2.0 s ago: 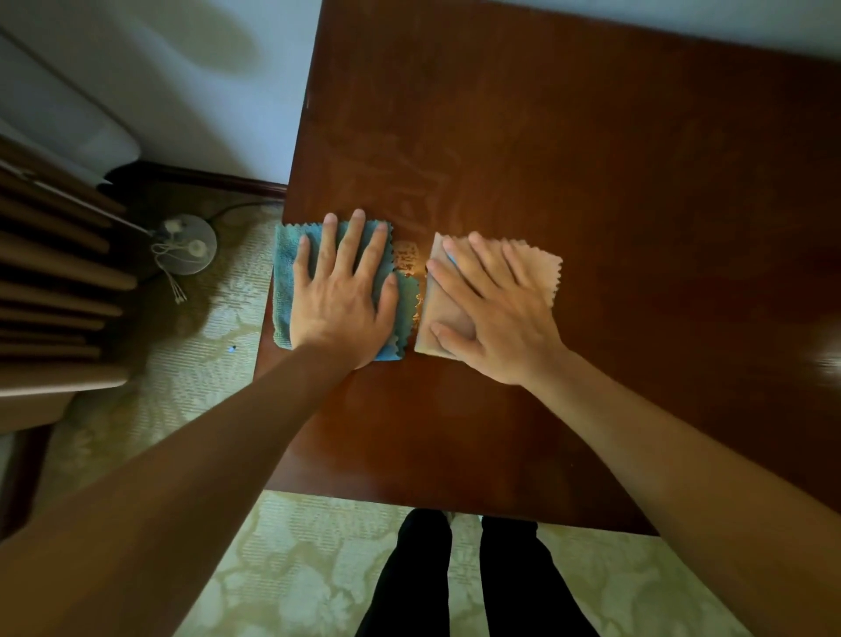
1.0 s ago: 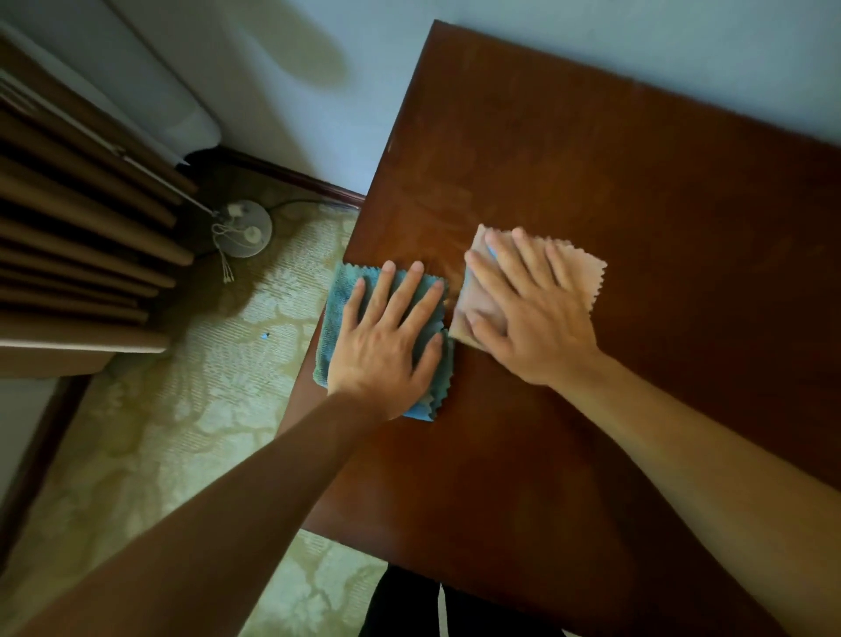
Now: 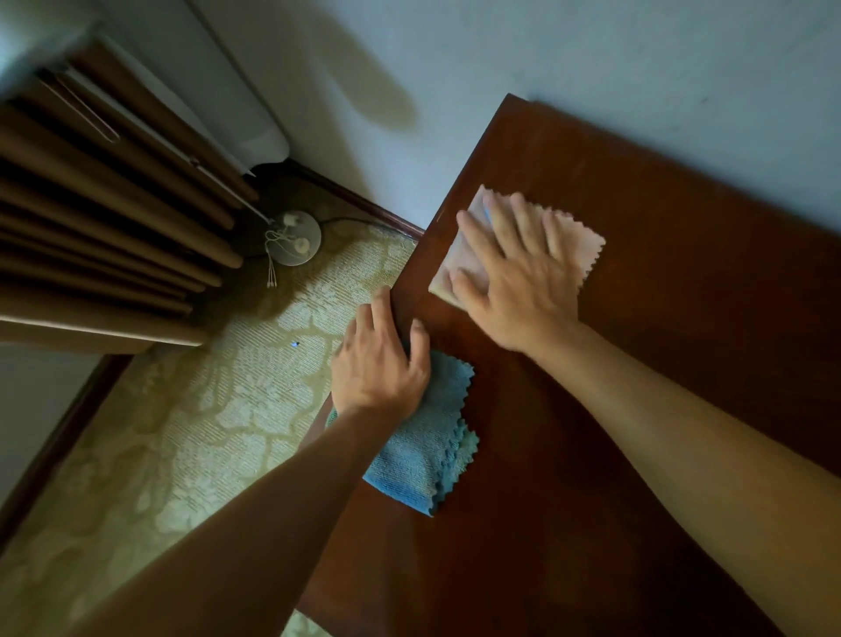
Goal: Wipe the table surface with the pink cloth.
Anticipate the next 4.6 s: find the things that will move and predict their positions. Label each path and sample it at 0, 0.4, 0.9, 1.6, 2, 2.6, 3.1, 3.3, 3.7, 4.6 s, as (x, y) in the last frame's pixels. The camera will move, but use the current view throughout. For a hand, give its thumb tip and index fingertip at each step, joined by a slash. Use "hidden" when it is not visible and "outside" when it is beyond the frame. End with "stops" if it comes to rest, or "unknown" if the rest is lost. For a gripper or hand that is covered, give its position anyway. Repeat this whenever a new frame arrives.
pink cloth: (518, 256) (477, 281) (477, 262) (519, 201) (512, 214) (544, 274) (553, 320) (583, 269) (556, 353) (584, 379)
left hand: (419, 316)/(386, 288) (413, 317)/(386, 290) (416, 315)/(388, 292) (416, 314)/(386, 294) (419, 316)/(386, 293) (416, 321)/(385, 293) (414, 322)/(383, 294) (417, 321)/(385, 293) (418, 323)/(384, 291) (432, 332)/(415, 287)
right hand: (460, 269)/(471, 212) (424, 299)/(427, 240) (422, 284)/(425, 228) (462, 217)/(465, 165) (460, 228)/(466, 177) (490, 286)/(498, 233) (493, 327)/(507, 272) (523, 271)/(536, 221) (495, 354)/(514, 297) (522, 381)/(543, 324)

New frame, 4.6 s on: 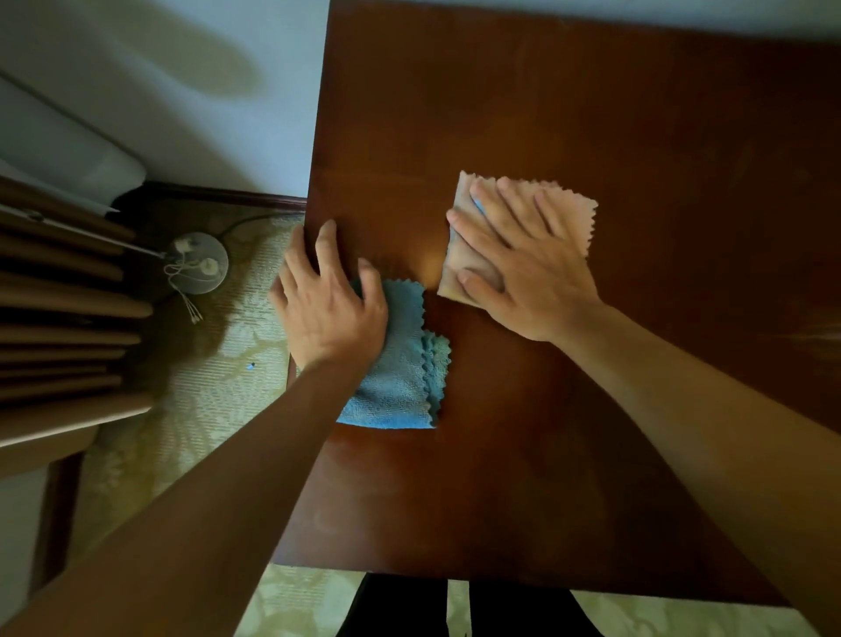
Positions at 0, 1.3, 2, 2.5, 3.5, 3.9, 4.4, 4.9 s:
pink cloth: (516, 243) (530, 512) (609, 467) (623, 414) (637, 294) (641, 226) (625, 192) (628, 164)
left hand: (360, 261)/(324, 226) (501, 359)/(490, 306) (552, 308)/(534, 252) (547, 309)/(531, 256) (546, 311)/(529, 259) stops
right hand: (463, 269)/(461, 211) (472, 533)/(480, 460) (556, 489)/(553, 418) (566, 431)/(568, 366) (586, 303)/(585, 248) (579, 240)/(599, 176) (566, 212)/(576, 152) (570, 186)/(574, 128)

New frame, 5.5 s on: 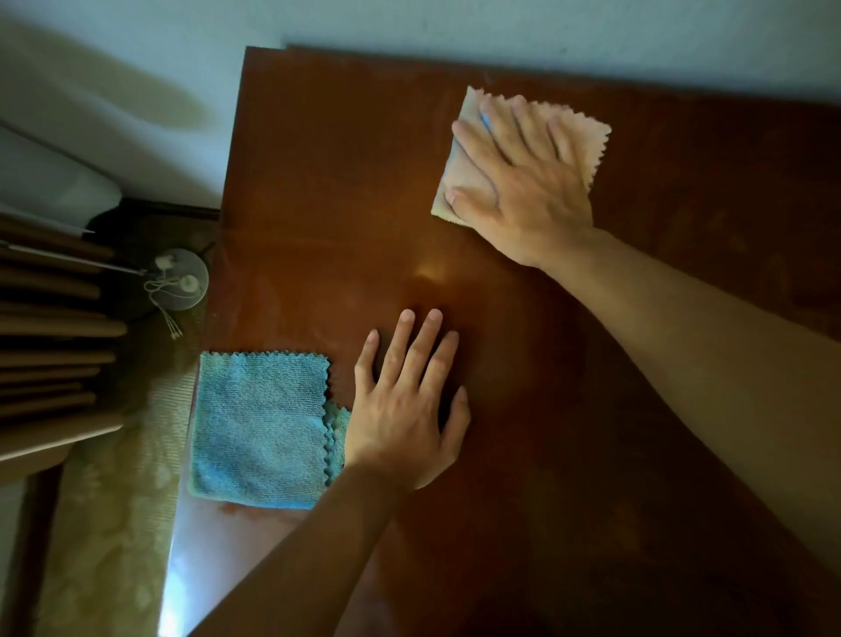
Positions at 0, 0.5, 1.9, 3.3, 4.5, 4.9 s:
pink cloth: (520, 162) (508, 120) (586, 300) (603, 335) (630, 557) (667, 588)
left hand: (459, 385)/(444, 327) (457, 385)/(444, 327) (498, 353)/(481, 300) (502, 355)/(486, 299) (569, 432)/(583, 375) (601, 441)/(609, 384)
right hand: (457, 194)/(466, 127) (441, 145)/(458, 77) (521, 323)/(527, 255) (528, 355)/(559, 280) (550, 537)/(612, 489) (585, 562)/(648, 513)

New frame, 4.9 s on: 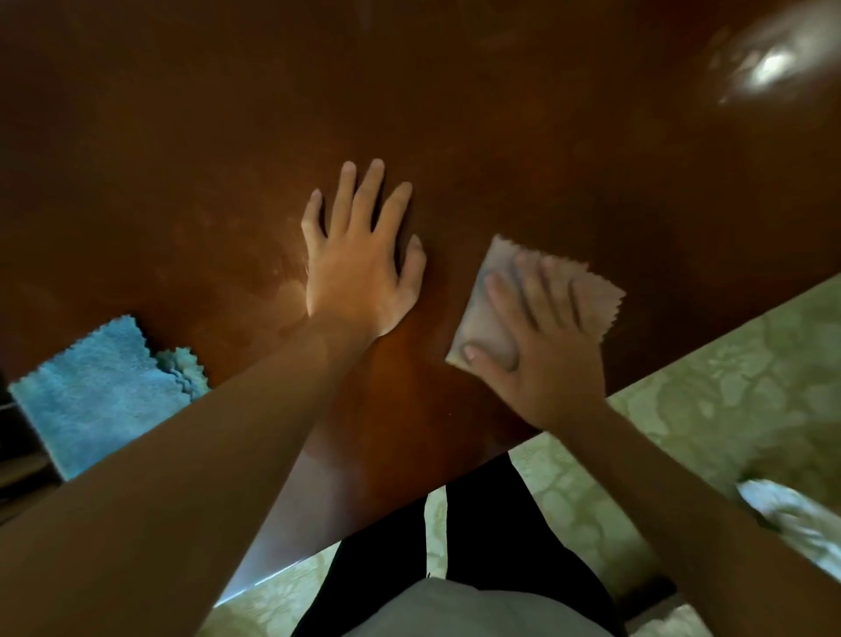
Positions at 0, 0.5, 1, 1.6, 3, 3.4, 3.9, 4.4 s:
pink cloth: (535, 314) (508, 316) (490, 265) (455, 267) (337, 69) outside outside outside
left hand: (414, 233)/(397, 183) (413, 232)/(397, 182) (405, 230)/(396, 184) (386, 213)/(371, 177) (274, 158)/(244, 115) stops
right hand: (469, 340)/(495, 270) (445, 346)/(464, 273) (434, 306)/(442, 229) (409, 318)/(394, 254) (291, 139)/(270, 55) (253, 63)/outside outside (171, 8)/outside

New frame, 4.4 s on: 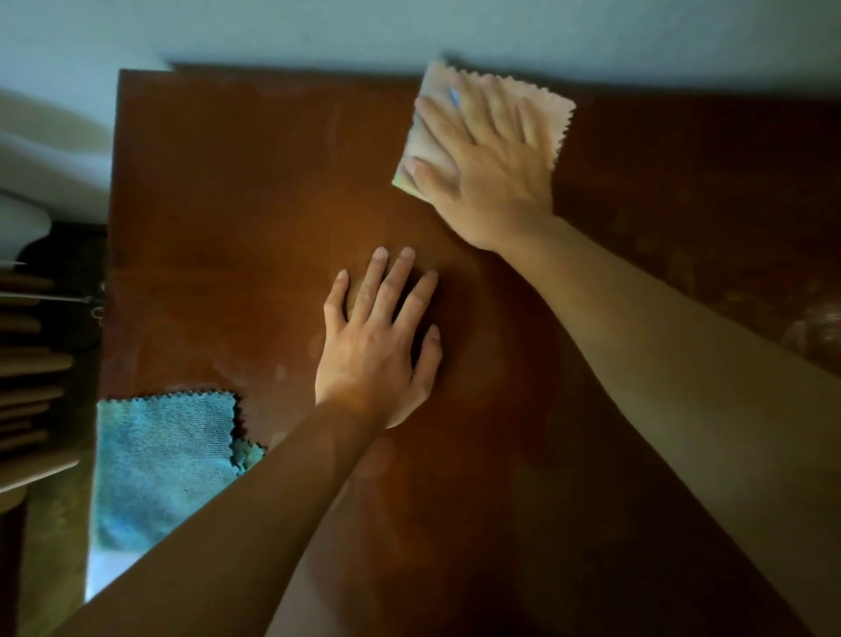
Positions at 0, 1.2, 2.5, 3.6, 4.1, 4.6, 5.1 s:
pink cloth: (484, 139) (659, 170) (615, 432) (618, 536) (665, 563) (680, 598) (676, 598)
left hand: (432, 324)/(423, 269) (533, 337)/(524, 282) (543, 337)/(535, 283) (583, 457)/(593, 401) stops
right hand: (418, 162)/(432, 99) (586, 192)/(603, 131) (546, 446)/(566, 376) (549, 521)/(593, 464) (588, 532)/(643, 489) (603, 564)/(663, 522) (593, 571)/(653, 526)

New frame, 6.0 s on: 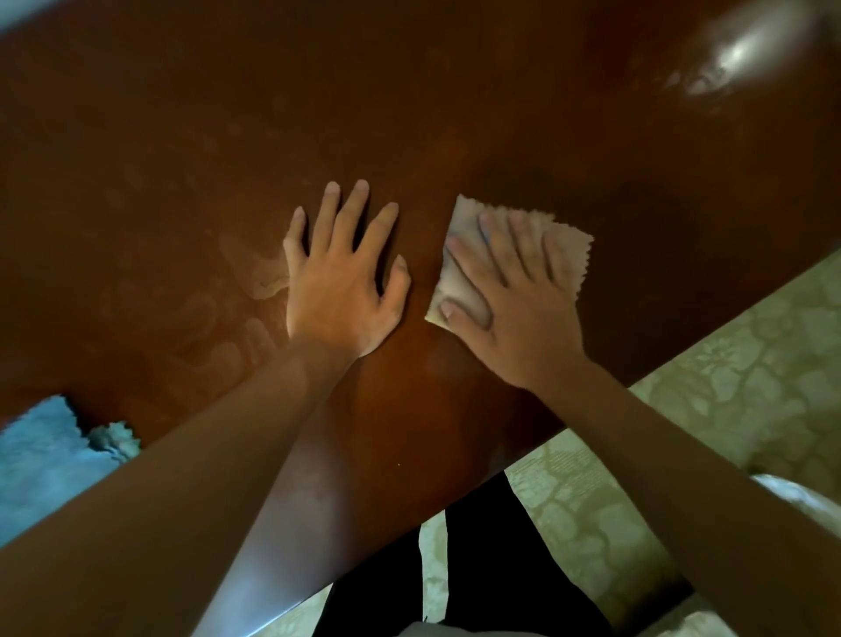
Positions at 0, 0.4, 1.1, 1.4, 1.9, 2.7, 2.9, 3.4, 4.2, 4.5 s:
pink cloth: (507, 269) (479, 223) (463, 177) (479, 68) (455, 14) (360, 13) outside outside outside (467, 6)
left hand: (398, 255)/(384, 202) (396, 253)/(382, 204) (391, 250)/(378, 206) (359, 201)/(342, 164) (319, 140)/(289, 99) (322, 144)/(291, 104) (320, 146)/(289, 103) (318, 140)/(287, 97) (321, 143)/(291, 105) (325, 140)/(296, 105)
right hand: (449, 298)/(463, 234) (417, 253)/(426, 193) (410, 219)/(407, 151) (416, 105)/(428, 37) (396, 57)/outside (306, 65)/outside (318, 25)/outside (217, 35)/outside outside (412, 57)/outside

